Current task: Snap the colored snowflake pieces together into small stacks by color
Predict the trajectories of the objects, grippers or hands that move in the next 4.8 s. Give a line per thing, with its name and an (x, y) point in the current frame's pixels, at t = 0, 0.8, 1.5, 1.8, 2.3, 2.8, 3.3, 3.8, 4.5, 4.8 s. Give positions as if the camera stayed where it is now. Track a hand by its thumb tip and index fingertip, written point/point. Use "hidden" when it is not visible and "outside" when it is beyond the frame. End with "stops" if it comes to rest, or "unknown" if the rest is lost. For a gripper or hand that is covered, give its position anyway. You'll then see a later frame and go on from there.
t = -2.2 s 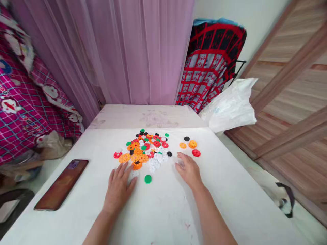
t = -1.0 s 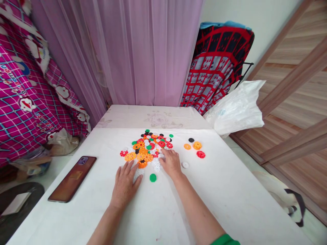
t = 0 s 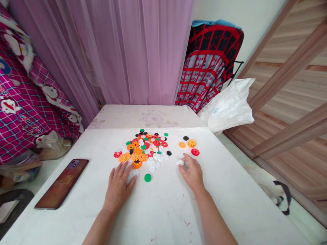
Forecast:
white snowflake piece: hidden (166, 157) (166, 157) (177, 155) (181, 161) hidden hidden hidden hidden hidden
white snowflake piece: hidden hidden hidden hidden hidden hidden (164, 154) (167, 151) (181, 161) hidden
right hand: (182, 165)/(182, 155) (167, 160)/(167, 153) (166, 159)/(166, 151) (175, 158)/(178, 149) (180, 163)/(181, 154) (178, 161)/(176, 156) (166, 157)/(163, 152) (169, 155)/(169, 148) (181, 164)/(180, 156) (178, 162)/(175, 155)

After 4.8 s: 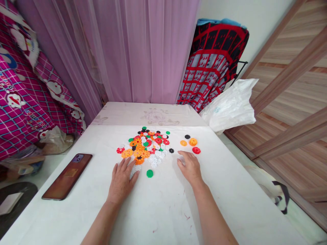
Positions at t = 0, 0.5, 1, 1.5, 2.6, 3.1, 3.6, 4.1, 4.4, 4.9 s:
white snowflake piece: hidden (162, 155) (188, 157) (182, 159) hidden hidden hidden hidden hidden hidden
white snowflake piece: hidden hidden hidden hidden hidden hidden (159, 163) (159, 163) (178, 156) (185, 158)
right hand: (179, 159)/(176, 153) (162, 158)/(160, 150) (186, 159)/(188, 151) (181, 162)/(181, 152) (181, 165)/(185, 155) (183, 163)/(184, 157) (161, 166)/(157, 161) (160, 166)/(159, 156) (177, 159)/(180, 149) (185, 159)/(188, 150)

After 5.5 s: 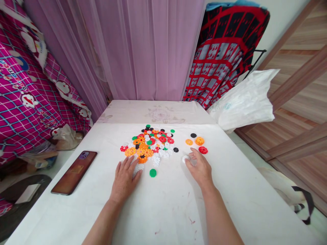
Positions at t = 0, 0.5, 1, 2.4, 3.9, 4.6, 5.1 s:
white snowflake piece: hidden (161, 162) (158, 158) (159, 163) (166, 165) stops
right hand: (188, 158)/(190, 149) (162, 164)/(159, 161) (159, 161)/(158, 155) (160, 164)/(159, 164) (168, 168)/(166, 162) stops

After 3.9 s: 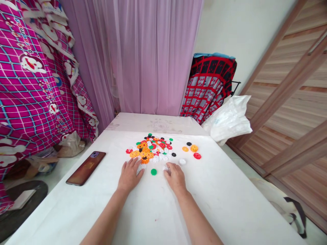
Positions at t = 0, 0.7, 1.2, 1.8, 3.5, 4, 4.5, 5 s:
left hand: (142, 169)/(141, 161) (142, 167)/(139, 159) (142, 167)/(141, 160) (142, 170)/(139, 161) (145, 182)/(141, 165) unknown

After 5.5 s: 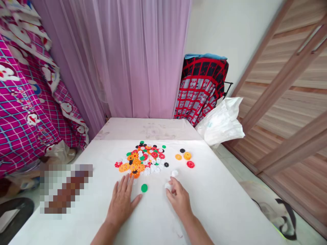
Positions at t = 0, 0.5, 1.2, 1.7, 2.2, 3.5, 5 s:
stack of white snowflake pieces: (175, 174) (175, 174) (176, 172) (190, 171) (195, 169) stops
green snowflake piece: (144, 188) (144, 188) (144, 188) (144, 188) (144, 188) (144, 188) (161, 172)
white snowflake piece: (168, 186) (176, 172) hidden hidden hidden hidden hidden
right hand: (170, 187)/(170, 176) (176, 173)/(176, 164) (176, 175)/(179, 163) (190, 174)/(194, 164) (196, 172)/(200, 164) (198, 170)/(200, 163) (160, 174)/(160, 165)

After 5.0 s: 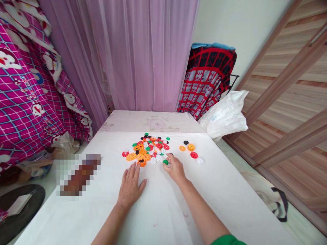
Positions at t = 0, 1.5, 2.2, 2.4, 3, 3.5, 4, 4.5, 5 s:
green snowflake piece: (166, 162) (176, 142) stops
black snowflake piece: (171, 155) (171, 155) (171, 155) (171, 155) (171, 155) (171, 155) (171, 155) (172, 155) (186, 140)
left hand: (143, 179)/(139, 164) (142, 175)/(139, 161) (146, 174)/(142, 162) (145, 173)/(143, 160) (139, 179)/(135, 168) (155, 166)/(149, 156) (150, 165)/(146, 154) (142, 169)/(143, 159) (143, 170)/(143, 160)
right hand: (165, 164)/(165, 155) (175, 143)/(174, 138) (168, 172)/(164, 171) (169, 177)/(165, 176) (169, 176)/(165, 175) (169, 174)/(165, 174) (172, 169)/(168, 168) (172, 157)/(171, 151) (184, 142)/(187, 135)

